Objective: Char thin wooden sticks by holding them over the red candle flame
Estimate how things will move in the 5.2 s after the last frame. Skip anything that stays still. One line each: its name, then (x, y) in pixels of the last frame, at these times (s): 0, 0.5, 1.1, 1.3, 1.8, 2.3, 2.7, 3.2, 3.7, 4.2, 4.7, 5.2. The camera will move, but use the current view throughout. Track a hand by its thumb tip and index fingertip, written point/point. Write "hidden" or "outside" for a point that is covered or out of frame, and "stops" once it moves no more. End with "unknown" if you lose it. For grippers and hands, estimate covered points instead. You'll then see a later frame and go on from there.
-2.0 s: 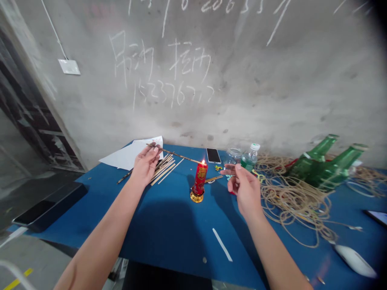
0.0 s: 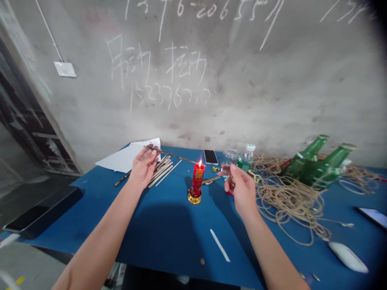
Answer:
thin blackened wooden stick: (172, 155) (172, 155) (173, 156) (170, 155) (171, 156) (170, 156) (170, 156) (170, 156) (172, 155) (179, 158) (178, 167) (155, 157)
left hand: (157, 152)/(152, 147) (159, 152)/(152, 148) (157, 150)/(152, 149) (156, 150)/(152, 150) (157, 150)/(152, 151) (155, 149)/(151, 150) (155, 149)/(151, 150) (156, 149)/(151, 150) (158, 150)/(153, 150) (163, 153)/(158, 151) (161, 152)/(158, 151) (141, 148)/(138, 148)
right hand: (232, 165)/(222, 169) (229, 166)/(222, 168) (229, 166)/(221, 168) (229, 166)/(220, 168) (230, 166)/(221, 168) (228, 167)/(220, 169) (227, 168)/(219, 169) (226, 168)/(219, 170) (227, 167)/(219, 169) (229, 167)/(222, 168) (239, 164)/(232, 164) (252, 162)/(248, 162)

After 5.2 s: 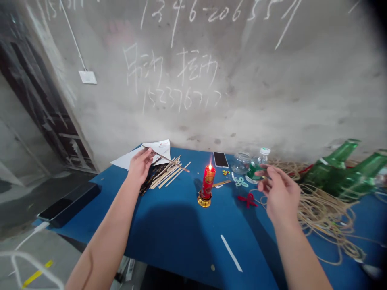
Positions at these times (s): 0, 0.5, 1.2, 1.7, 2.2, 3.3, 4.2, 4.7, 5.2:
thin blackened wooden stick: (166, 158) (157, 154) (145, 170) stops
left hand: (153, 149)/(150, 149) (153, 152)/(147, 153) (130, 193)/(123, 196) (134, 188)/(128, 191) (140, 193)/(142, 188) (136, 193)/(137, 187) (166, 186)/(166, 182) (155, 175)/(156, 174) (191, 154)/(193, 156)
right hand: (268, 166)/(262, 166) (261, 167)/(258, 168) (245, 172)/(241, 171) (233, 177)/(229, 177) (229, 179)/(225, 180) (225, 181)/(222, 182) (227, 180)/(223, 180) (247, 173)/(243, 173) (246, 154)/(234, 154)

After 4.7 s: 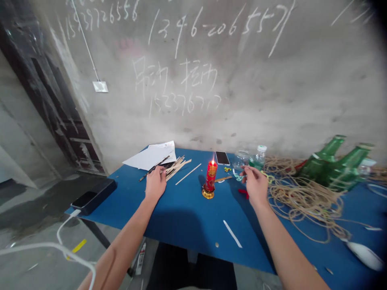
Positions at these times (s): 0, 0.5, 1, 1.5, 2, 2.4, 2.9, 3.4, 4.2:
flat pale wooden stick: hidden (212, 151) (217, 157) (218, 158) (223, 160) (227, 161) (232, 162) stops
left hand: (164, 171)/(165, 171) (196, 151)/(197, 152) (199, 157)/(200, 158) stops
right hand: (244, 166)/(241, 167) (241, 149)/(232, 150) (243, 159)/(239, 154) (246, 157)/(244, 159) (247, 157)/(242, 158) (253, 156)/(248, 159) (258, 156)/(253, 160) stops

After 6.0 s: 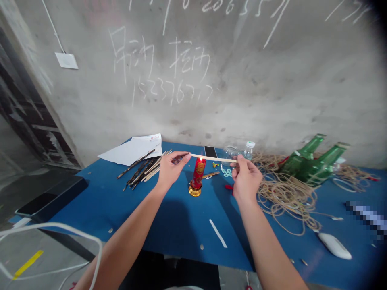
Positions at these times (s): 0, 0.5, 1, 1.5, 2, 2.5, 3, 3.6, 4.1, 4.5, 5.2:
flat pale wooden stick: (214, 159) (212, 158) (209, 158) (207, 158) (205, 155) (208, 157) (207, 156) (205, 154) (204, 157) stops
left hand: (190, 156)/(190, 155) (189, 155)/(189, 154) (188, 154)/(187, 153) (186, 152)/(184, 151) (184, 151)/(182, 151) (186, 153)/(185, 153) (186, 153)/(184, 153) (183, 150)/(181, 150) (182, 149)/(181, 151) (181, 149)/(180, 150) (186, 153)/(184, 150)
right hand: (241, 154)/(234, 159) (237, 155)/(232, 159) (235, 155)/(229, 159) (232, 155)/(227, 159) (230, 156)/(227, 157) (234, 155)/(231, 157) (234, 156)/(231, 157) (245, 155)/(229, 155) (228, 158)/(227, 155) (226, 160)/(228, 156) (230, 161)/(231, 161)

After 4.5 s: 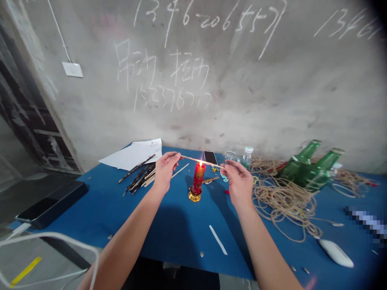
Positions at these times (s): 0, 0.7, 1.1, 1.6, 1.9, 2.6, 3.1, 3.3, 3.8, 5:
flat pale wooden stick: (203, 162) (206, 163) (210, 164) (212, 164) (214, 165) (215, 164) (216, 164) (216, 165) (218, 165) (221, 163)
left hand: (181, 154)/(180, 155) (186, 158)/(184, 156) (188, 161)/(187, 158) (191, 163)/(190, 161) (192, 164)/(191, 162) (192, 164)/(192, 161) (191, 163)/(191, 161) (191, 164)/(191, 163) (193, 165)/(193, 164) (186, 160)/(190, 160)
right hand: (225, 165)/(227, 162) (229, 166)/(230, 166) (230, 165)/(232, 164) (231, 164)/(233, 162) (229, 164)/(229, 162) (225, 165)/(228, 159) (224, 165)/(228, 159) (226, 164)/(229, 159) (227, 164)/(231, 159) (231, 163)/(235, 158)

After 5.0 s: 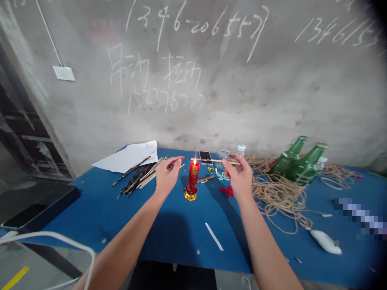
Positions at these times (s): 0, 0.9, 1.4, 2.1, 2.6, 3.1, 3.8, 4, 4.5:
right hand: (223, 160)/(228, 156) (222, 160)/(224, 160) (223, 160)/(225, 160) (223, 159)/(224, 159) (225, 159)/(225, 162) (227, 158)/(229, 156) (221, 160)/(225, 159) (219, 162)/(224, 159) (225, 159)/(227, 168)

